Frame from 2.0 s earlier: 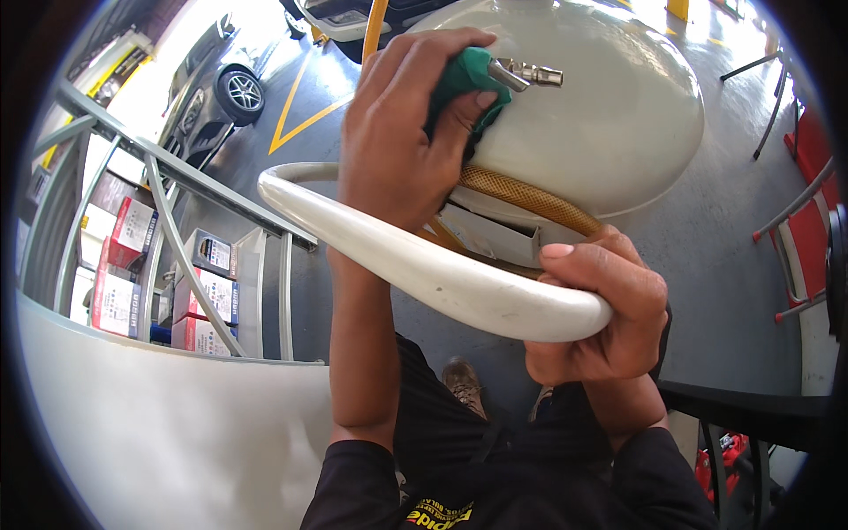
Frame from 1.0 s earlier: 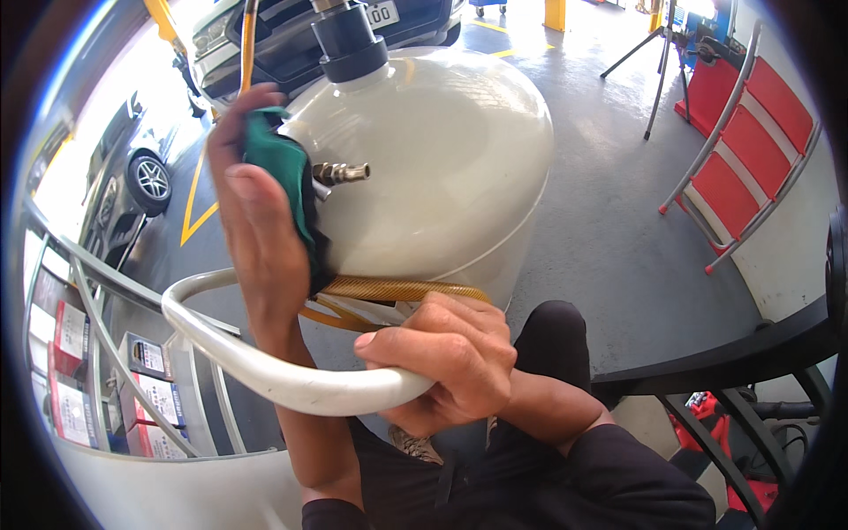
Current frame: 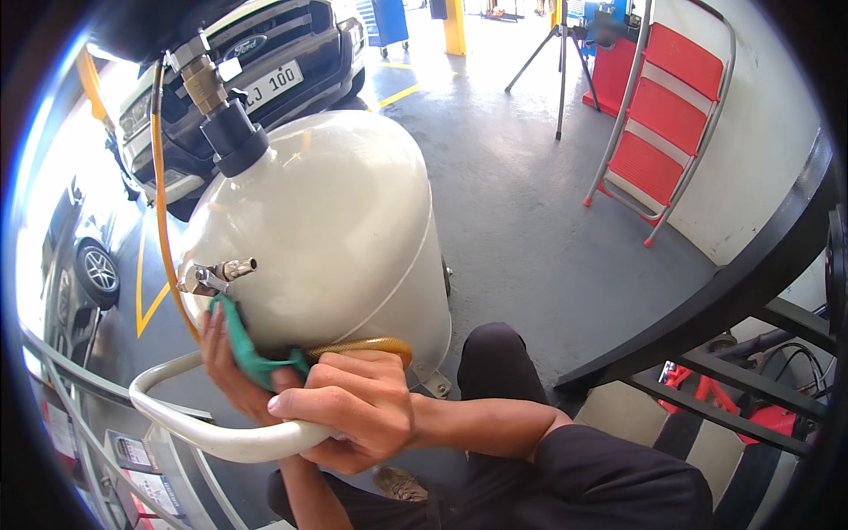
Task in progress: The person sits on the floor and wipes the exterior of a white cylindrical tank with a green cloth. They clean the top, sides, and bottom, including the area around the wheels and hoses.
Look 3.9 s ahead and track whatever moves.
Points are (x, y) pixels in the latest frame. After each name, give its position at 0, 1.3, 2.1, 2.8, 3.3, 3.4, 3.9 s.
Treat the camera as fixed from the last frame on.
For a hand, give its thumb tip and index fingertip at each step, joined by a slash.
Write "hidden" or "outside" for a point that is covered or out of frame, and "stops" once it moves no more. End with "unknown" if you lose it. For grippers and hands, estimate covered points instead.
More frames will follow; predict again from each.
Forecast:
green cleaning cloth: (252, 351) (239, 335) (304, 244) (346, 231) (464, 264) (393, 303) (187, 355)
white wheeled tank with handle and orange hose: (325, 245) (256, 295) (271, 230) (278, 349) (282, 295) (266, 297) (188, 290)
left hand: (261, 351)/(207, 315) (245, 342)/(223, 309) (313, 309)/(299, 247) (143, 381)/(146, 334) (191, 355)/(199, 316) (192, 358)/(199, 316) (162, 387)/(164, 337)
right hand: (286, 424)/(274, 396) (291, 422)/(273, 394) (301, 312)/(275, 282) (362, 217)/(345, 181) (501, 266)/(473, 192) (372, 331)/(407, 222) (203, 343)/(217, 314)

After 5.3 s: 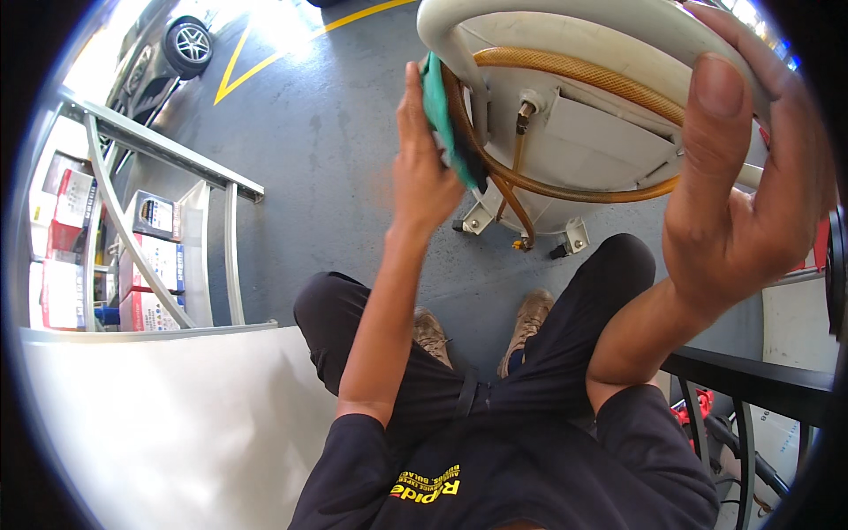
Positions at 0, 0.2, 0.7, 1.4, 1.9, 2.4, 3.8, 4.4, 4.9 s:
green cleaning cloth: (445, 122) (453, 138) (454, 138) (463, 143) (462, 149) (445, 169) (479, 135) (479, 154) (520, 147)
white wheeled tank with handle and orange hose: (563, 113) (559, 110) (597, 98) stops
left hand: (461, 136)/(408, 72) (476, 143)/(425, 91) (479, 149)/(456, 122) (490, 170)/(483, 135) (478, 151)/(463, 118) (478, 159)/(464, 131) (477, 130)/(458, 111) (466, 112)/(441, 103) (525, 157)/(501, 118)
right hand: (706, 84)/(698, 43) (693, 97)/(690, 60) (520, 131)/(518, 114) (449, 230)/(450, 225) (457, 246)/(462, 238) (456, 240)/(462, 236) (429, 272)/(434, 262) (438, 272)/(436, 261) (443, 268)/(443, 258)

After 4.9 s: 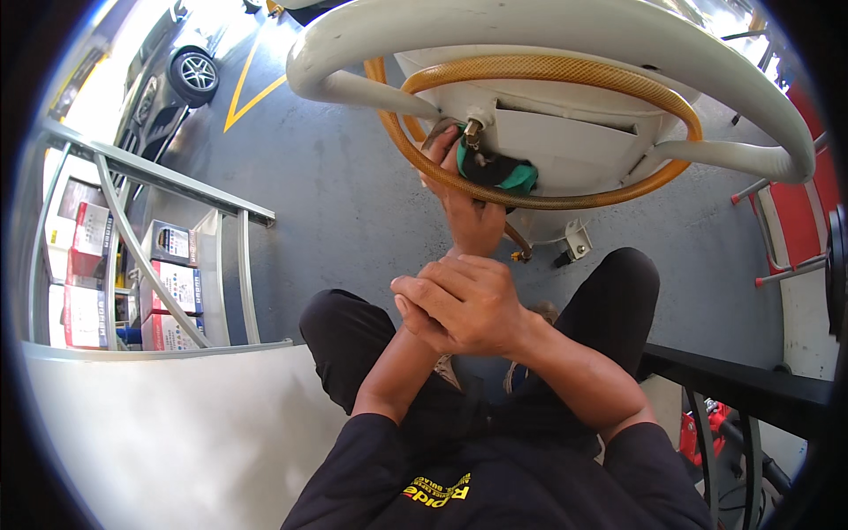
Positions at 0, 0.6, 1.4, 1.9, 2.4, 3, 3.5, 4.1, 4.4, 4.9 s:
green cleaning cloth: (490, 164) (474, 145) (474, 160) (478, 168) (512, 171) (534, 176) (527, 174) (520, 171) (507, 164) (505, 158)
left hand: (498, 174)/(466, 138) (497, 156)/(446, 130) (474, 156)/(460, 145) (469, 174)/(465, 163) (479, 168)/(481, 151) (499, 186)/(492, 173) (482, 193)/(477, 176) (482, 203)/(470, 152) (470, 204)/(461, 157) (464, 209)/(458, 169)
right hand: (408, 294)/(405, 285) (415, 284)/(416, 277) (437, 239)/(431, 222) (456, 262)/(446, 220) (497, 195)/(503, 164) (510, 183)/(512, 161) (497, 161)/(508, 162) (484, 176)/(491, 146) (478, 189)/(493, 146) (475, 196)/(493, 139)

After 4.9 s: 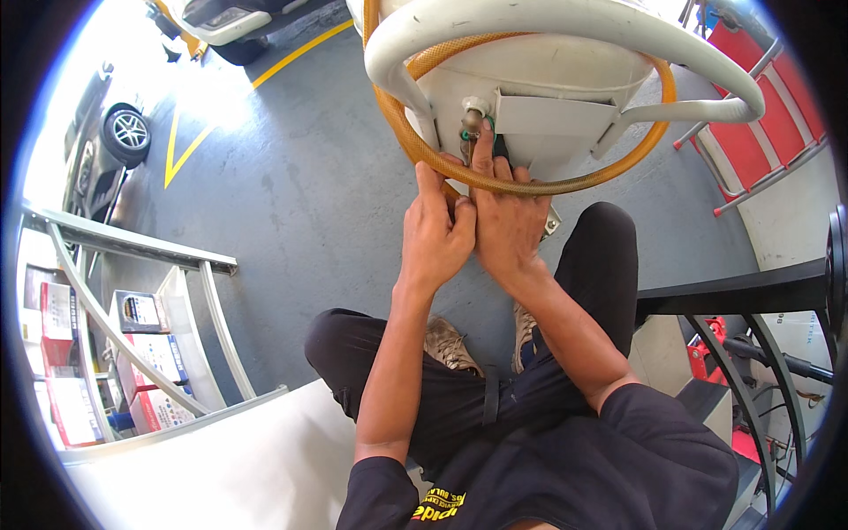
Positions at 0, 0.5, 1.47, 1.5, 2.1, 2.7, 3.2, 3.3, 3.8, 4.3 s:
green cleaning cloth: (493, 143) (486, 151) (551, 172) (551, 172) (543, 160) (579, 148) (587, 137) (578, 149) (669, 190) (524, 112)
left hand: (460, 199)/(448, 162) (458, 204)/(449, 160) (466, 199)/(452, 169) (469, 196)/(455, 166) (463, 192)/(454, 164) (462, 191)/(453, 171) (464, 191)/(456, 176) (463, 189)/(454, 174) (468, 192)/(457, 170) (476, 181)/(462, 168)
right hand: (468, 185)/(481, 127) (484, 194)/(476, 142) (524, 171)/(537, 143) (521, 172)/(539, 142) (542, 163)/(571, 140) (572, 149)/(599, 126) (569, 137)/(593, 107) (566, 148)/(585, 121) (674, 168)/(688, 166) (491, 121)/(476, 102)

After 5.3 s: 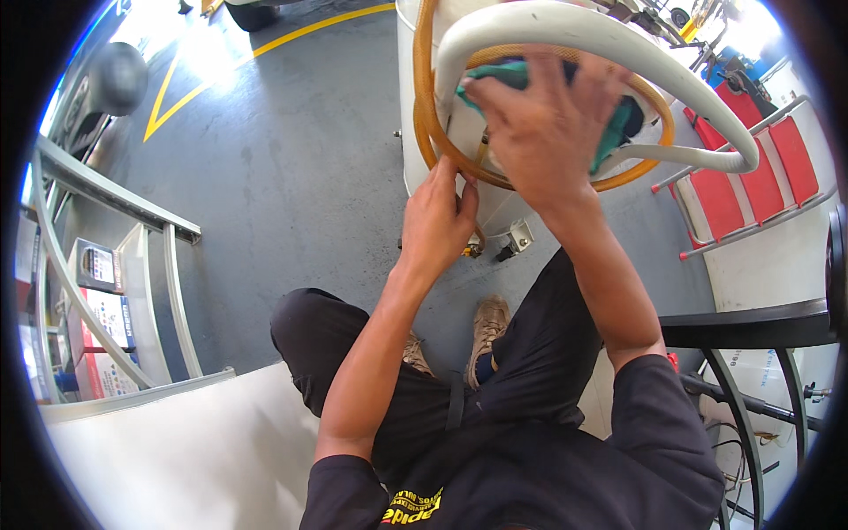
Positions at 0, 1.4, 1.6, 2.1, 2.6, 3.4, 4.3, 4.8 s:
green cleaning cloth: (550, 103) (574, 174) (602, 155) (603, 156) (646, 164) (502, 153) (465, 172) (461, 177)
left hand: (471, 187)/(464, 173) (470, 186)/(462, 180) (469, 184)/(462, 182) (462, 183)/(458, 180) (463, 183)/(457, 183) (475, 232)/(457, 204) (451, 184)/(448, 146) (452, 197)/(461, 145)
right hand: (490, 95)/(481, 90) (589, 157)/(597, 151) (630, 143)/(639, 138) (623, 143)/(635, 128) (608, 143)/(627, 121) (476, 180)/(508, 132) (563, 178)/(524, 185) (556, 183)/(522, 192)

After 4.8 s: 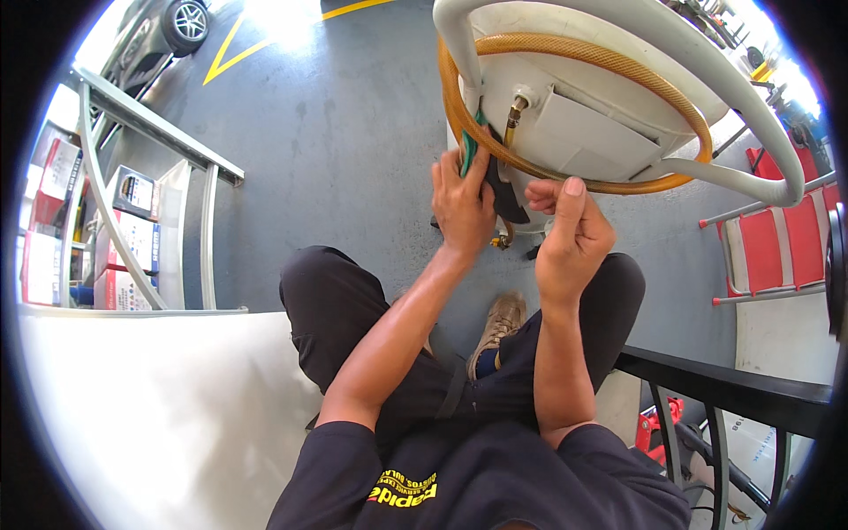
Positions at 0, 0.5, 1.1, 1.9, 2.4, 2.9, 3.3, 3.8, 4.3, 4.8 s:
green cleaning cloth: (488, 162) (484, 170) (494, 145) (451, 189) (480, 224) (518, 251) (508, 253) (504, 248) stops
left hand: (477, 181)/(490, 129) (478, 183)/(483, 132) (481, 154)/(492, 124) (430, 191)/(434, 185) (472, 237)/(478, 233) (501, 228)/(495, 222) (502, 225)/(500, 223) (497, 232)/(481, 212) stops
right hand: (574, 180)/(539, 185) (578, 192)/(546, 196) (566, 185)/(536, 191) (628, 183)/(585, 184) (491, 235)/(503, 244) (538, 225)/(546, 231) (529, 223)/(537, 227) stops

